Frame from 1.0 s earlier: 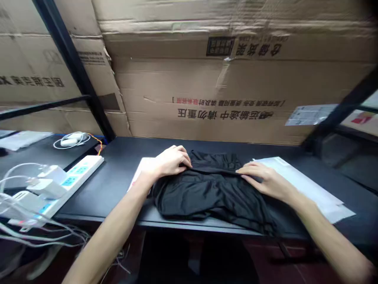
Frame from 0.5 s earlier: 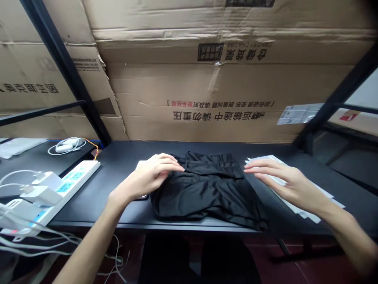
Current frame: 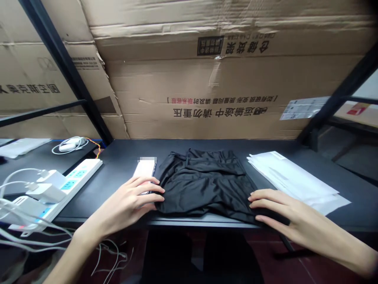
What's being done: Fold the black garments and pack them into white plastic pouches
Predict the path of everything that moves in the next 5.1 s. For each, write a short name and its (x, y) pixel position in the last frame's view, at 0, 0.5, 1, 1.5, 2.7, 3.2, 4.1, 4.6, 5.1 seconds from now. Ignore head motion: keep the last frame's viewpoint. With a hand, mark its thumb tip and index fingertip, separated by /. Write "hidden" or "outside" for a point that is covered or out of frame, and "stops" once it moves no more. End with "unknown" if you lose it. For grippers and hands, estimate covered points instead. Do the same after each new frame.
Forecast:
black garment: (206, 183) (207, 176) (206, 171) (202, 166) (198, 167) (204, 167) (211, 167) (215, 167) (218, 166)
left hand: (156, 202)/(164, 201) (155, 183)/(158, 180) (156, 170)/(155, 171) (165, 154)/(163, 157) (157, 176)/(166, 167) (157, 161)/(164, 157) (174, 156)/(165, 140) (181, 156)/(181, 149) (213, 168)/(213, 154)
right hand: (259, 216)/(250, 209) (260, 191)/(259, 193) (259, 179)/(258, 179) (236, 158)/(239, 157) (195, 179)/(194, 160) (185, 183)/(192, 165) (176, 177)/(191, 160) (193, 180)/(203, 162) (214, 184)/(219, 168)

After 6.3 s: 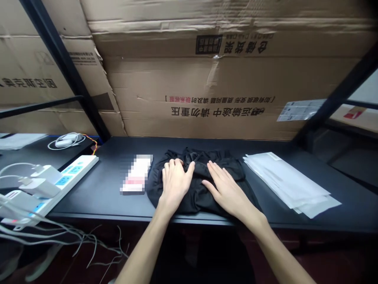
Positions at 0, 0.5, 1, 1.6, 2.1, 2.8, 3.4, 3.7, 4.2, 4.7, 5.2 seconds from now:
black garment: (204, 168) (205, 167) (204, 168) (201, 163) (210, 162) (226, 173) (225, 171) (224, 174) stops
white plastic pouch: (285, 176) (285, 176) (285, 176) (285, 176) (285, 176) (285, 176) (282, 174) (281, 153) (194, 158) (206, 158) (204, 158)
left hand: (191, 163)/(185, 166) (194, 161)/(188, 156) (197, 166)/(186, 153) (185, 161)/(174, 153) (202, 164)/(198, 149) (230, 184)/(226, 164) (224, 177)/(224, 161) (198, 151)/(205, 149) (199, 165)/(204, 162) (208, 162)/(215, 160) (210, 164)/(216, 163)
right hand: (204, 182)/(206, 164) (204, 181)/(205, 163) (203, 186)/(202, 166) (187, 181)/(196, 163) (205, 187)/(209, 168) (233, 203)/(229, 184) (283, 180)/(282, 183) (296, 159)/(292, 160) (210, 164)/(206, 164) (239, 192)/(230, 185) (225, 186)/(227, 180)

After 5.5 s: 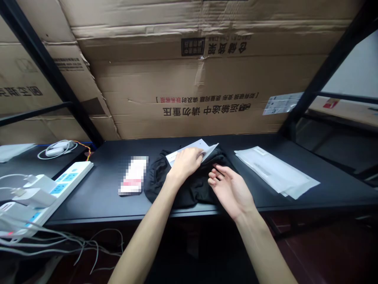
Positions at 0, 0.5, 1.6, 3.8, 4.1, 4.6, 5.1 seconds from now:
black garment: (215, 163) (214, 164) (216, 176) (208, 169) (208, 168) hidden hidden
white plastic pouch: (194, 153) (195, 152) (193, 154) (200, 156) (199, 157) (201, 159) (198, 165)
left hand: (202, 155)/(204, 156) (203, 156)/(208, 153) (195, 163)/(199, 160) (205, 169)/(213, 165) (202, 167)/(209, 161) (204, 170)/(211, 167) (186, 190)/(190, 185)
right hand: (215, 167)/(218, 166) (207, 153)/(209, 151) (213, 169)/(211, 165) (203, 156)/(207, 157) (211, 162)/(214, 157) (209, 167)/(212, 160) (218, 189)/(214, 179)

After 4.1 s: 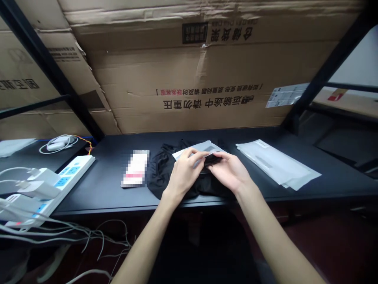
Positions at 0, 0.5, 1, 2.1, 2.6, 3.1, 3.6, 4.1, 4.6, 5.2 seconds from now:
white plastic pouch: (201, 150) (202, 152) (200, 158) (199, 153) (198, 155) (200, 155) (192, 154) (198, 127) (202, 133) (206, 134)
left hand: (203, 160)/(211, 154) (206, 162)/(213, 159) (188, 182)/(192, 177) (184, 171)/(187, 172) (181, 169)/(184, 171) (179, 169)/(181, 169) (178, 167)/(179, 167) (177, 172)/(183, 161) (178, 171)/(183, 161) (176, 159)/(181, 158)
right hand: (212, 154)/(216, 150) (210, 160)/(214, 153) (220, 180)/(216, 171) (201, 170)/(197, 170) (220, 162)/(217, 160) (233, 158)/(230, 158) (207, 161)/(195, 153) (213, 132)/(204, 126) (209, 139)/(205, 132) (216, 143)/(217, 142)

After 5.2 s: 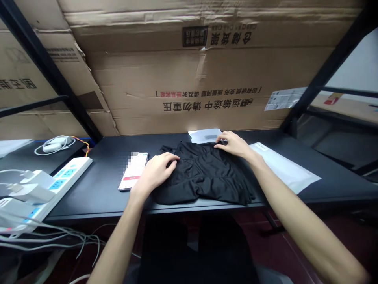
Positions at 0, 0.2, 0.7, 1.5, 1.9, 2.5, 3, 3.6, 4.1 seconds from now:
left hand: (175, 161)/(180, 160) (175, 149)/(181, 148) (182, 149)/(182, 145) (175, 162)/(178, 162) (169, 161)/(176, 158) (154, 196)/(160, 187) (150, 190)/(157, 184) (157, 201)/(165, 192) (151, 190)/(157, 185)
right hand: (215, 146)/(217, 144) (217, 144)/(220, 144) (219, 145)/(220, 143) (227, 161)/(222, 161) (231, 162)/(222, 157) (242, 199)/(234, 194) (249, 185)/(242, 177) (246, 187)/(242, 180) (253, 183)/(248, 181)

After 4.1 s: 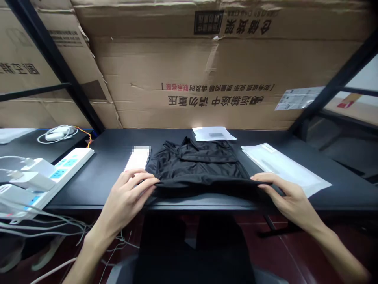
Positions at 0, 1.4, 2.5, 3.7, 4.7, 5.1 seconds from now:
black garment: (200, 170) (199, 158) (207, 160) (213, 159) (211, 155) (232, 153)
left hand: (152, 185)/(158, 180) (161, 146)/(157, 150) (175, 143)/(172, 146) (206, 169)/(210, 167) (202, 154)/(195, 146) (223, 158)/(226, 144)
right hand: (259, 184)/(254, 182) (233, 145)/(236, 144) (171, 171)/(185, 153) (205, 179)/(212, 151) (207, 177)/(208, 156) (247, 159)/(242, 150)

